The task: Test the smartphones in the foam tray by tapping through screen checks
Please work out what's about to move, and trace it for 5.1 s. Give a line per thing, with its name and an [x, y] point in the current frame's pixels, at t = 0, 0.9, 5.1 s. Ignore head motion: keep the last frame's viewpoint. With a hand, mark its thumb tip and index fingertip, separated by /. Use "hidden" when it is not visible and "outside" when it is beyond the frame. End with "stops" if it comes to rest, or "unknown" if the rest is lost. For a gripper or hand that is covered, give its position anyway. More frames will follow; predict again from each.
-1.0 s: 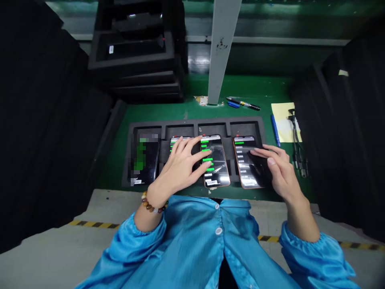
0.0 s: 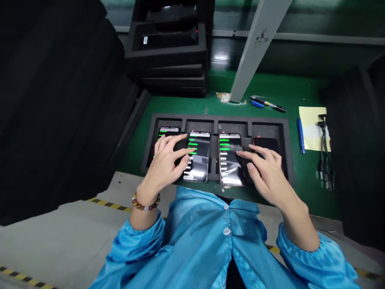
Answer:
left hand: [186, 155]/[195, 152] [182, 156]/[195, 149] [154, 154]/[151, 137]
right hand: [249, 165]/[238, 155] [249, 172]/[236, 163] [323, 164]/[316, 153]

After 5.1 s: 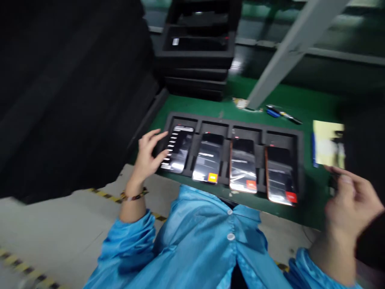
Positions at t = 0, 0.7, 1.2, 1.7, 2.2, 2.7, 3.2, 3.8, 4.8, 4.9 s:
short black USB cable: [338, 153] [366, 141] [318, 234] [305, 219] [302, 215] [297, 215] stops
short black USB cable: hidden hidden hidden hidden hidden hidden hidden [244, 206] [246, 196] [246, 196]
short black USB cable: hidden hidden hidden hidden hidden hidden [290, 218] [235, 180] [226, 180] [226, 180]
left hand: [170, 150]/[168, 134] [182, 150]/[185, 132] [297, 176]/[294, 165] [301, 161]/[280, 151] [306, 161]/[285, 149] [282, 258]/[278, 243] [301, 232]/[285, 237] [240, 188]/[240, 186] [250, 143]/[247, 141] [251, 142]/[247, 141]
right hand: [342, 180]/[333, 169] [363, 147]/[365, 142] [304, 232]/[295, 223] [292, 215]/[292, 212] [288, 210]/[288, 208] [310, 223]/[297, 208] [317, 243]/[299, 222] [253, 218]/[247, 213] [247, 200]/[247, 203] [250, 203]/[249, 202]

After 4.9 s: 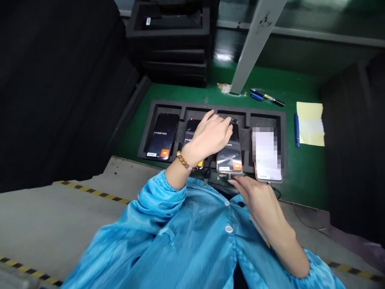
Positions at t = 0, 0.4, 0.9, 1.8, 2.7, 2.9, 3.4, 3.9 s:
black foam tray with four phones: [214, 140] [214, 140] [214, 140] [214, 140] [214, 140] [212, 138] [216, 131] [217, 128]
short black USB cable: [230, 179] [235, 180] [241, 181] stops
short black USB cable: [210, 165] [230, 174] [193, 178] [201, 172] stops
left hand: [231, 125]/[229, 126] [227, 181]/[227, 174] [192, 127]/[191, 125] [200, 117]/[201, 124] [139, 117]/[144, 114] [141, 121]/[147, 119] [140, 109]/[153, 111] unknown
right hand: [232, 184]/[233, 184] [227, 182]/[226, 177] [194, 183]/[199, 187] [213, 183]/[214, 177] [290, 178]/[279, 164] [290, 173]/[285, 156] [292, 161]/[290, 146] [292, 167]/[295, 167]

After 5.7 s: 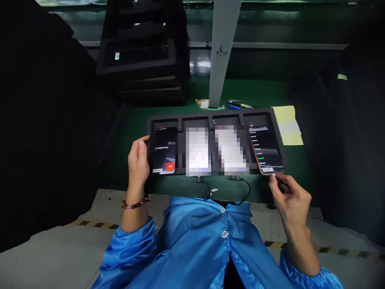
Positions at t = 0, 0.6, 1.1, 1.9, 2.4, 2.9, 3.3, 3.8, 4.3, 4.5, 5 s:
short black USB cable: [282, 185] [167, 191] [163, 183] [174, 185] stops
right hand: [271, 180]/[273, 182] [168, 191]/[176, 192] [167, 184]/[174, 183] [230, 182]/[230, 171] [255, 185]/[259, 169] [243, 166]/[237, 152] [294, 166]/[295, 149] [301, 163]/[292, 159] [312, 156]/[285, 155] stops

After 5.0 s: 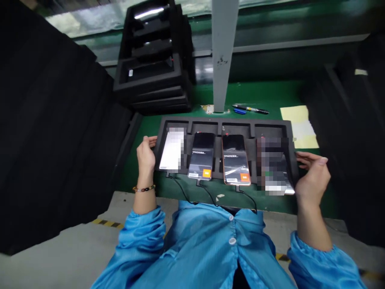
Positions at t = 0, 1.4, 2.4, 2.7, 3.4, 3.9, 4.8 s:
short black USB cable: [250, 198] [250, 198] [250, 198] [250, 198] [245, 190] [245, 189] [243, 186]
left hand: [146, 135]/[159, 138] [175, 152]/[165, 134] [158, 144]/[157, 137] unknown
right hand: [327, 158]/[299, 156] [327, 155]/[300, 153] [332, 174]/[313, 168] [253, 204]/[255, 197] [237, 187]/[240, 190] stops

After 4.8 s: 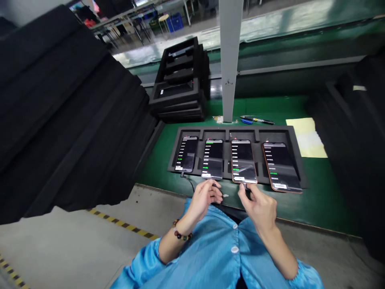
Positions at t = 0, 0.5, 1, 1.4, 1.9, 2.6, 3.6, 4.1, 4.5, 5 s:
short black USB cable: [190, 181] [190, 181] [191, 183] [192, 187] [185, 185] [201, 193] [304, 142] stops
short black USB cable: [247, 189] [247, 205] [280, 157] [301, 127] [305, 140] stops
short black USB cable: [215, 186] [231, 203] [272, 159] [301, 128] [304, 145] stops
left hand: [215, 179]/[218, 187] [232, 195]/[233, 204] [175, 170]/[176, 174] [183, 173]/[188, 177] [185, 173]/[188, 177] [208, 183]/[204, 196] [170, 152]/[171, 155] [160, 148]/[166, 152] [167, 156]/[170, 157] [192, 167]/[193, 155]
right hand: [242, 186]/[245, 193] [242, 203]/[241, 207] unknown

